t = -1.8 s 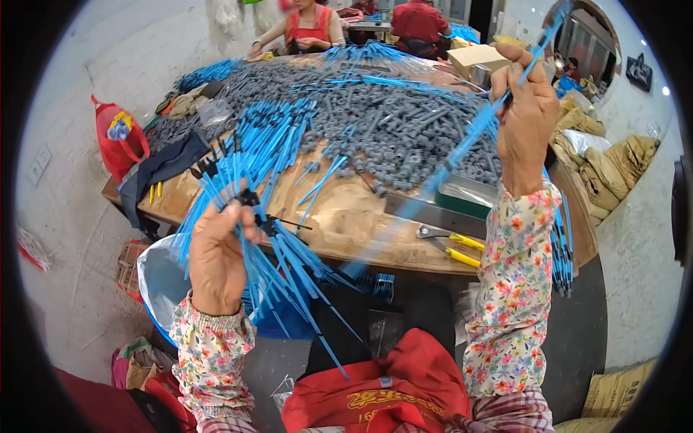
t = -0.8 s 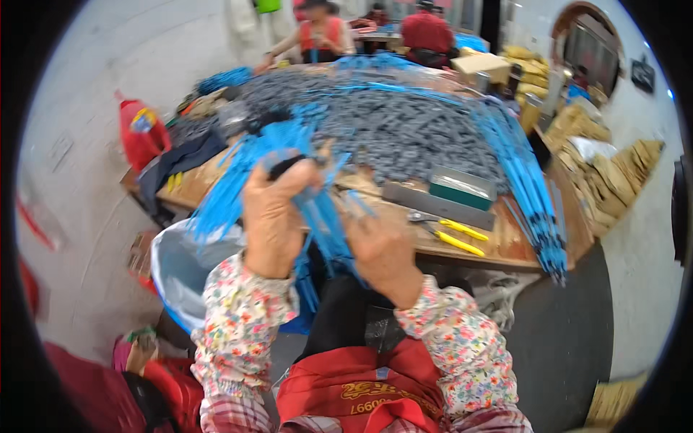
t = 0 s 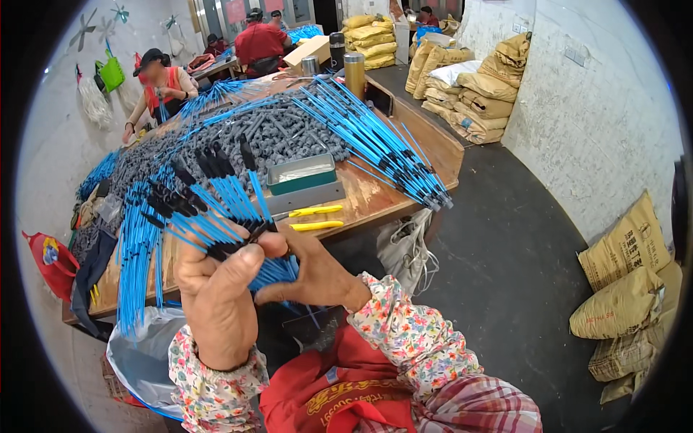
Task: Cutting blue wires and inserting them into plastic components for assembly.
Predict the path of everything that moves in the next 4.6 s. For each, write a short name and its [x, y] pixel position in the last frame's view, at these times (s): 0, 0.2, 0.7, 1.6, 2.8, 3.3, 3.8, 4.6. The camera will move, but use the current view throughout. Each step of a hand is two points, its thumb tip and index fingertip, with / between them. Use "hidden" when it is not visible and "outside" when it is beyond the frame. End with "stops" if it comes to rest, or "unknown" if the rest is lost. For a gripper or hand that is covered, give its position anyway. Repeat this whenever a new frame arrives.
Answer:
bundle of blue ribs with black joints: [247, 240] [238, 260] [242, 286] [293, 325] [259, 247] [254, 244] stops
thin metal wire pin: hidden hidden hidden hidden hidden hidden [288, 168] [256, 193]
left hand: [257, 251]/[244, 223] [238, 269]/[226, 245] [248, 306]/[244, 290] [314, 337]/[317, 329] [256, 239]/[257, 233] [258, 238]/[260, 232] [261, 233]/[262, 228] [261, 230]/[263, 225]
right hand: [261, 299]/[256, 226] [257, 305]/[246, 246] [261, 310]/[254, 263] [270, 277]/[267, 274] [273, 170]/[274, 168] [300, 172]/[301, 174] [292, 164]/[291, 162] [271, 191]/[260, 186]

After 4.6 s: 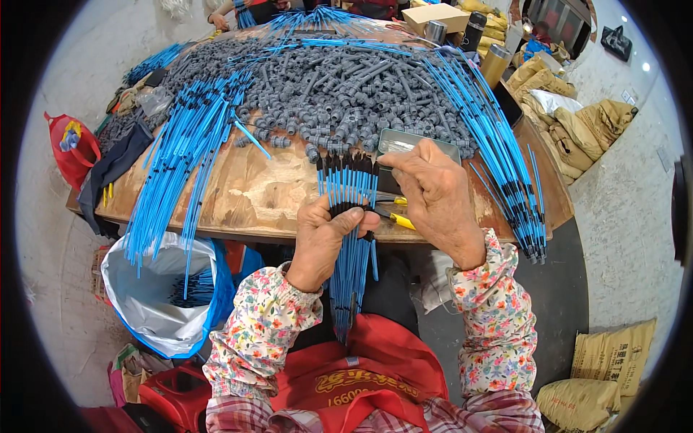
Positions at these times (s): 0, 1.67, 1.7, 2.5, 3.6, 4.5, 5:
thin metal wire pin: [381, 163] [358, 158] stops
left hand: [359, 208]/[364, 202] [353, 202]/[361, 199] stops
right hand: [403, 171]/[392, 158] [384, 162]/[364, 150] [382, 162]/[363, 150] [383, 159]/[364, 152] [382, 158]/[364, 149] [378, 156]/[364, 149] [372, 158]/[363, 153]

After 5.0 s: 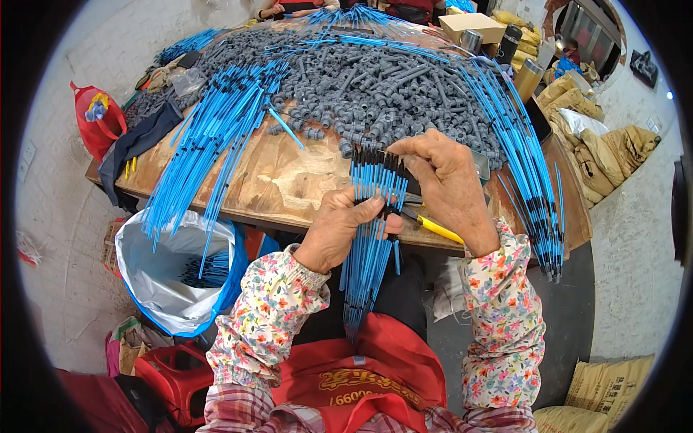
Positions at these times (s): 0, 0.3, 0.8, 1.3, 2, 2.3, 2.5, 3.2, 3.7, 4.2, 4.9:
right hand: [406, 158]/[399, 151] [410, 157]/[400, 150] [410, 156]/[399, 148] [407, 158]/[397, 152] [413, 162]/[399, 153] [417, 163]/[398, 152] [413, 163]/[398, 155] [412, 160]/[399, 153] [406, 155]/[393, 148] [405, 158]/[384, 148] [408, 160]/[387, 152]

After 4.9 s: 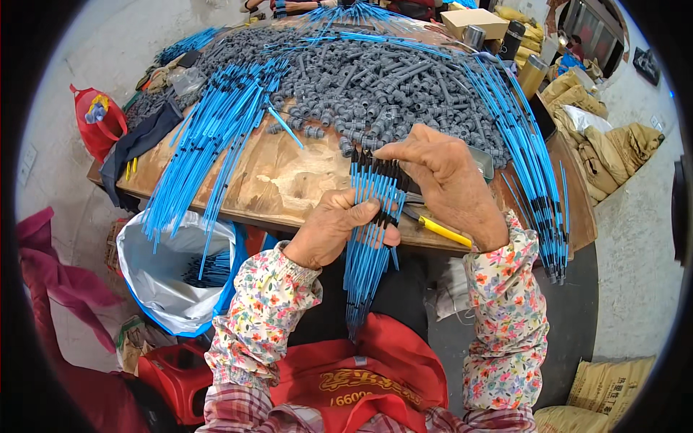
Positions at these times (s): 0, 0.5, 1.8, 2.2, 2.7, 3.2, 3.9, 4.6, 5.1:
bundle of blue ribs with black joints: [372, 214] [375, 215] [378, 224] [381, 229] [387, 230] [384, 225] [381, 216] [375, 221] [370, 237]
pair of blue ribs with black tips: hidden hidden [334, 209] [343, 215] [342, 230] [287, 233] [263, 70] [287, 99] [287, 99]
thin metal wire pin: [379, 158] [382, 156] [378, 168] [368, 172] [379, 170] [384, 165] [380, 171] [371, 162] [361, 183]
left hand: [378, 198]/[393, 207] [380, 200]/[392, 210] [355, 210]/[373, 200] [370, 224]/[382, 196] [358, 227]/[368, 208] [287, 203]/[308, 203] [280, 71]/[284, 46] [346, 229]/[334, 227] [384, 261]/[350, 236]
right hand: [409, 160]/[387, 151] [403, 159]/[382, 148] [389, 169]/[392, 165] [381, 175]/[382, 171] [388, 172]/[391, 168] [400, 172]/[402, 169] [390, 176]/[397, 171] [381, 168]/[386, 165] [369, 187]/[376, 182]

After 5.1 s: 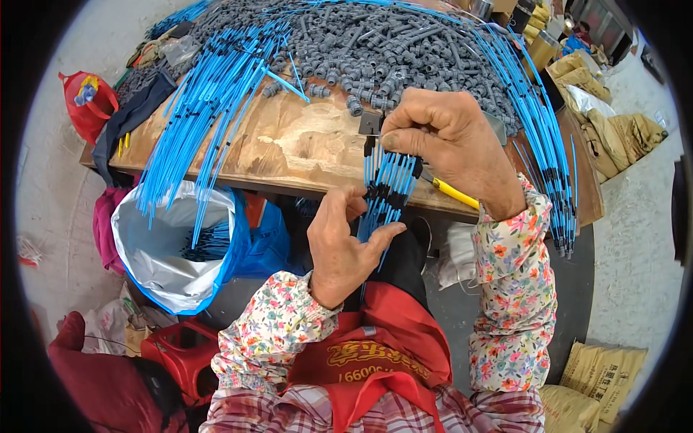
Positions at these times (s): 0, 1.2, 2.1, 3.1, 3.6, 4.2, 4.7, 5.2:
bundle of blue ribs with black joints: [386, 197] [389, 190] [401, 204] [379, 204] [394, 207] [370, 203] [391, 230] [386, 231]
thin metal wire pin: [379, 136] [380, 132] [390, 145] [394, 153] [407, 161] [379, 146] [386, 246] [407, 219]
left hand: [397, 224]/[362, 196] [397, 208]/[375, 172] [410, 220]/[413, 194] [392, 210]/[399, 198] [409, 216]/[414, 203] [375, 207]/[382, 195] [400, 248]/[408, 242] [399, 244]/[407, 237]
right hand: [388, 141]/[395, 136] [391, 132]/[396, 127] [398, 147]/[403, 140] [438, 169]/[437, 155] [436, 165]/[438, 161] [399, 207]/[410, 145] [432, 251]/[384, 202] [471, 161]/[445, 168]

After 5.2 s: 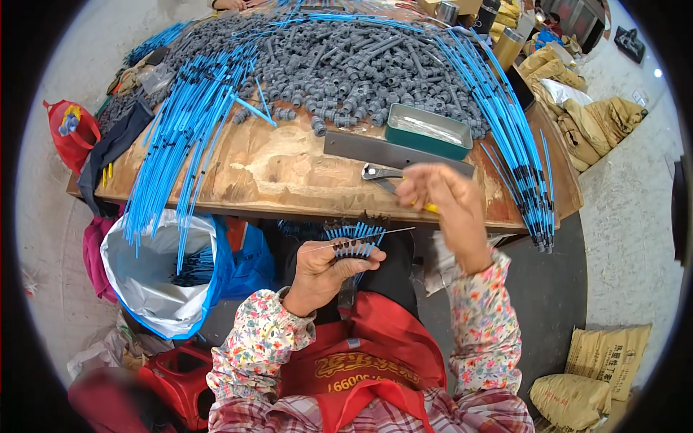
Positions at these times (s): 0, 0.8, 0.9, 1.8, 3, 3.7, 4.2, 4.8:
bundle of blue ribs with black joints: [353, 249] [357, 217] stops
thin metal wire pin: [374, 235] [366, 205] [365, 203] [343, 199] stops
thin metal wire pin: hidden [417, 124] [416, 123] [394, 187] [392, 176] [392, 181] [390, 184] [387, 192]
left hand: [367, 261]/[375, 253] [369, 229]/[378, 219] [369, 228]/[376, 219] [366, 224]/[373, 211] stops
right hand: [431, 172]/[408, 181] [426, 122]/[429, 124] [426, 120]/[427, 122] [415, 190]/[408, 176] [421, 180]/[405, 166] [410, 183]/[390, 168] [409, 184]/[391, 167] [396, 177]/[383, 168]

